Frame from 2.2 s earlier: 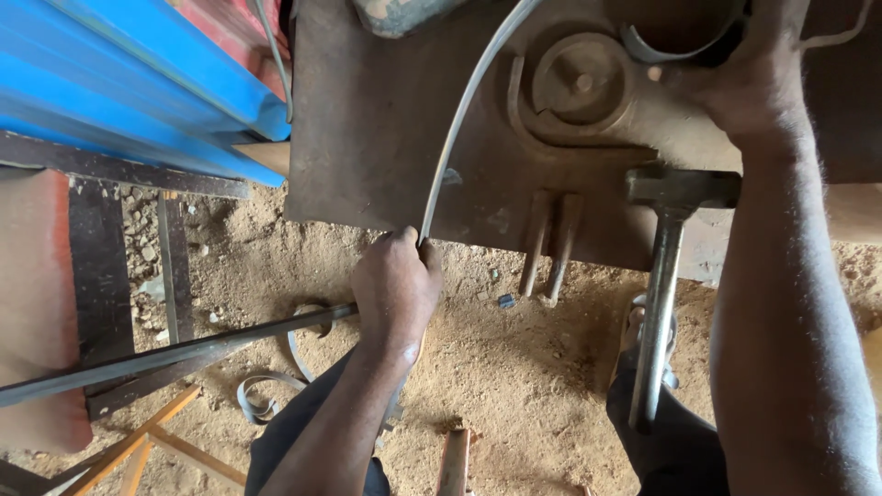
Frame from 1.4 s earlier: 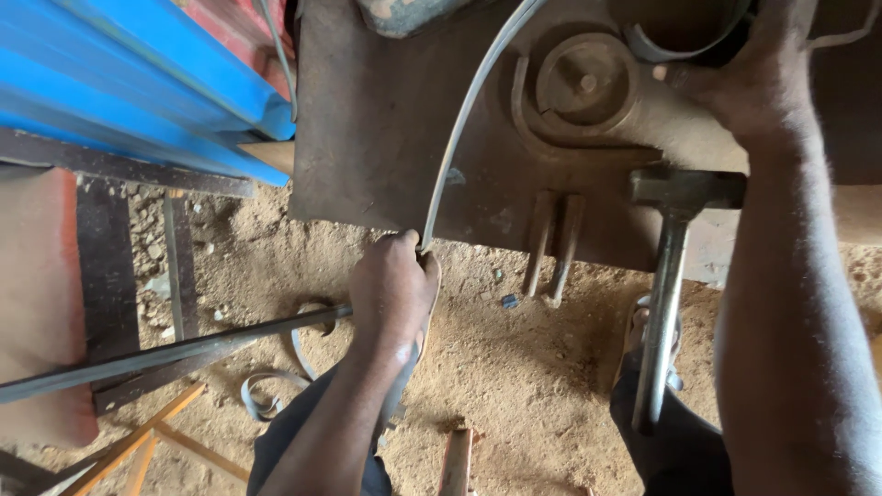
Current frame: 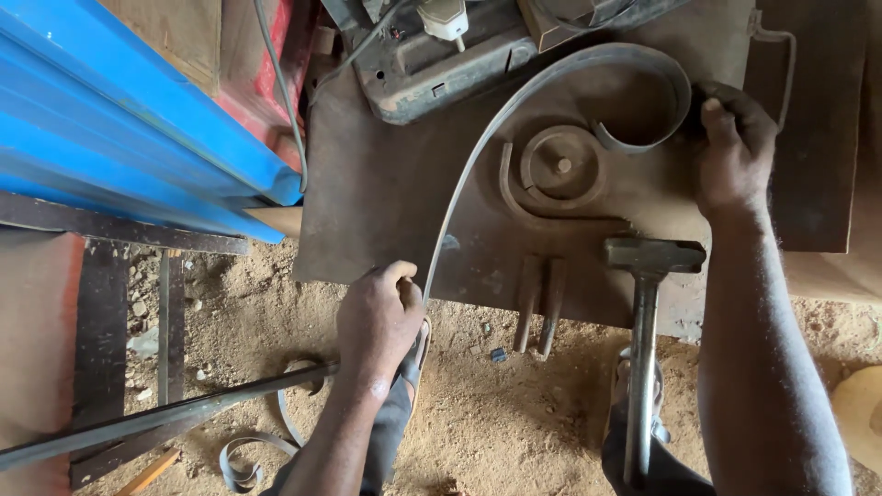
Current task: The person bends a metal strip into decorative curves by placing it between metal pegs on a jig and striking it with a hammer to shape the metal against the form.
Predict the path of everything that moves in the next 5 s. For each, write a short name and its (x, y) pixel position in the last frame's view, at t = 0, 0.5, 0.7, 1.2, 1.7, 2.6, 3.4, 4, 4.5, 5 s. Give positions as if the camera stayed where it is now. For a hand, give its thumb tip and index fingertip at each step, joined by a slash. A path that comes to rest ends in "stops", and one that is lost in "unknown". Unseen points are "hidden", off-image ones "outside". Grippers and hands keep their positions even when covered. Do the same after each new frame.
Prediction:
curled flat metal strip: (540, 80) (561, 70) (568, 274) (557, 392) (575, 328) (576, 333) (593, 244) (551, 61) (548, 66) (541, 69)
left hand: (409, 279)/(412, 271) (417, 311)/(403, 301) (461, 352)/(456, 324) (520, 326)/(517, 335) (517, 299)/(510, 311) (507, 308)/(509, 312) (450, 347)/(450, 337) (436, 248)/(430, 237) (439, 239)/(434, 232) (438, 243)/(431, 228)
right hand: (708, 110)/(698, 89) (740, 142)/(738, 123) (684, 313)/(686, 286) (574, 378)/(573, 353) (613, 376)/(620, 368) (615, 386)/(653, 340) (711, 285)/(708, 249) (617, 164)/(689, 51) (604, 153)/(685, 53) (595, 154)/(679, 58)

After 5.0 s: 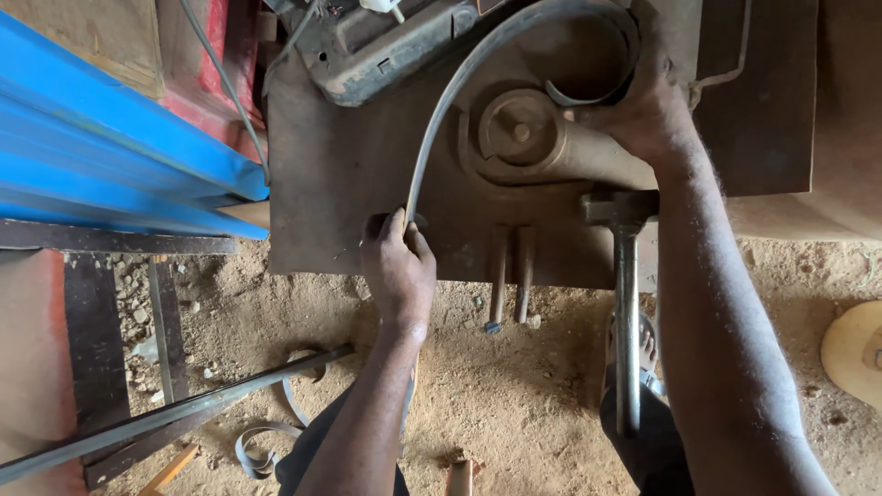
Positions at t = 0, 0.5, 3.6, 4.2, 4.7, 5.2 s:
curled flat metal strip: (496, 36) (491, 41) (436, 110) (465, 65) (487, 42) (476, 48)
left hand: (414, 228)/(405, 214) (416, 230)/(405, 218) (415, 292)/(410, 292) (415, 294)/(405, 288) (414, 294)/(403, 289) (424, 287)/(401, 296)

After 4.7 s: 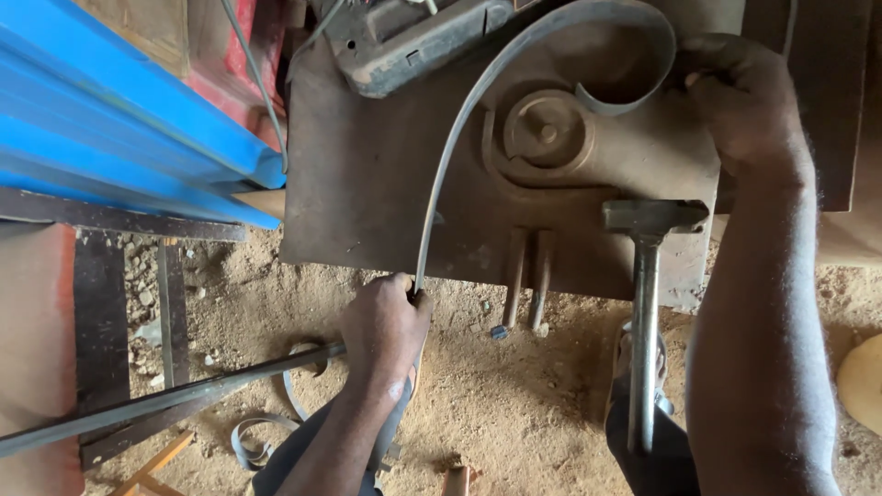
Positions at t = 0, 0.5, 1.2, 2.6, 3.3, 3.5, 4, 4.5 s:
curled flat metal strip: (513, 48) (502, 53) (472, 147) (624, 317) (620, 296) (579, 285) (587, 276) (673, 291)
steel-handled hammer: (645, 289) (645, 289) (645, 289) (663, 410) (689, 451) (618, 387) (633, 399) (573, 354)
left hand: (424, 297)/(413, 292) (434, 291)/(411, 298) (437, 307)/(399, 255) (501, 278)/(512, 278) (506, 262)/(514, 259) (503, 263)/(512, 255) (514, 258)/(531, 252) (519, 251)/(535, 241)
right hand: (696, 83)/(676, 49) (686, 47)/(673, 42) (649, 162)/(661, 133) (628, 484)/(641, 461) (603, 468)/(645, 457) (588, 440)/(626, 405) (592, 450)/(641, 441) (560, 410)/(586, 381)

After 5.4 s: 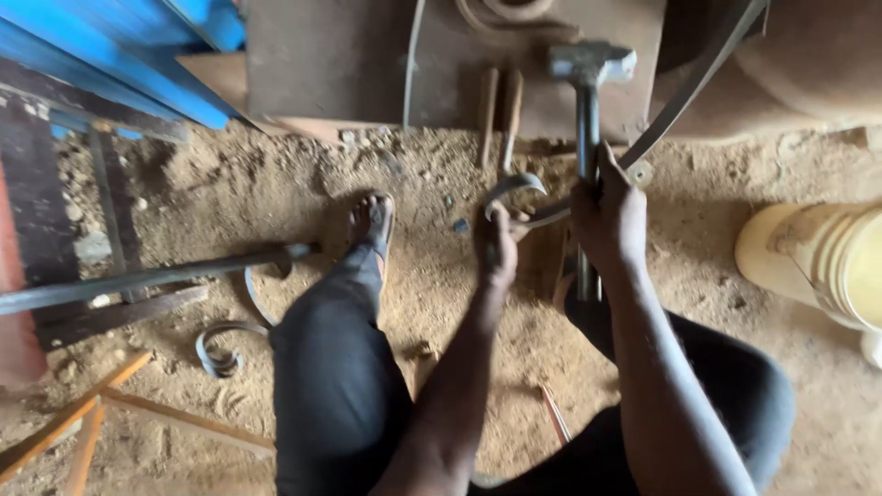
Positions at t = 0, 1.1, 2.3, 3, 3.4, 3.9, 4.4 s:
curled flat metal strip: (637, 152) (516, 122) outside outside outside outside outside
left hand: (499, 200)/(505, 193) (499, 201)/(487, 134) (422, 50)/(419, 51) (418, 39)/(411, 34) (417, 40)/(409, 30) (421, 43)/(414, 43) (420, 43)/(412, 43)
right hand: (585, 181)/(604, 139) (587, 158)/(574, 154) outside outside outside outside outside

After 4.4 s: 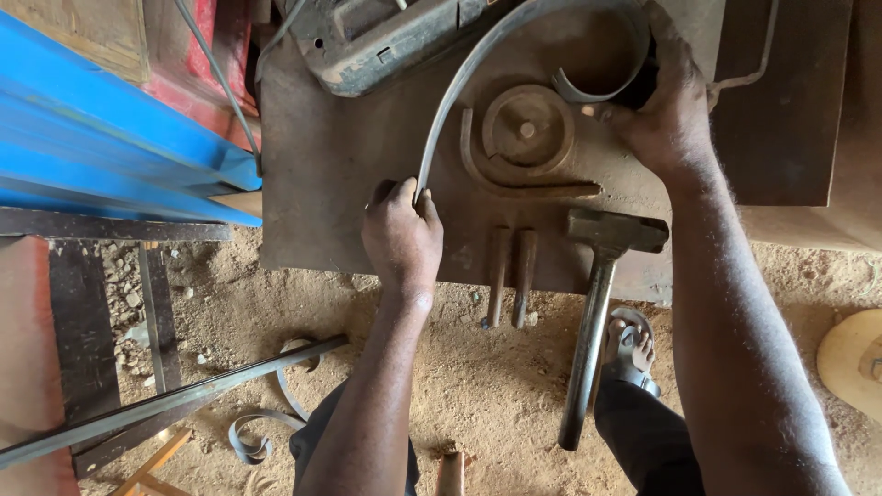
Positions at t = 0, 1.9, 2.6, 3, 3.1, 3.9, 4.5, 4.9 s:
curled flat metal strip: (488, 41) (434, 119) (448, 78) (455, 84) (454, 87) (458, 66) (480, 35) (494, 18)
left hand: (425, 191)/(418, 190) (410, 318)/(396, 303) (419, 299)/(401, 301) (426, 296)/(409, 296) stops
right hand: (586, 113)/(653, 7) (614, 104)/(626, 78) (644, 79)/(653, 73) (657, 89)/(672, 56) (661, 90)/(673, 58) (672, 67)/(669, 76) (694, 58)/(683, 53) (677, 60)/(671, 39)

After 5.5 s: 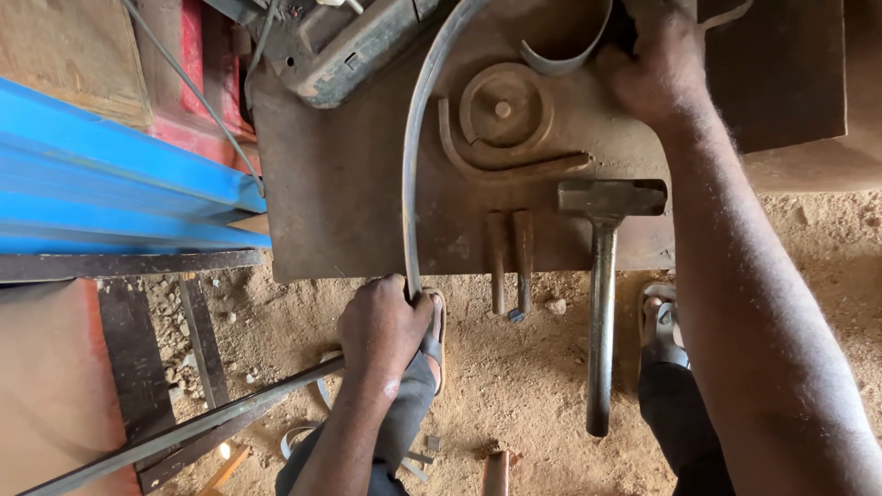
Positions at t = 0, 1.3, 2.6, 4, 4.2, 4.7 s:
curled flat metal strip: (444, 39) (441, 78) (464, 83) outside (533, 463) (539, 416)
left hand: (432, 298)/(410, 301) (416, 312)/(407, 303) (410, 273)/(402, 275) (495, 470)/(470, 463) (485, 473)/(487, 467) (476, 381)/(485, 361)
right hand: (622, 48)/(614, 4) (646, 52)/(644, 6) (697, 374)/(670, 331) (669, 488)/(664, 401) (557, 493)/(529, 420) (540, 417)/(524, 407)

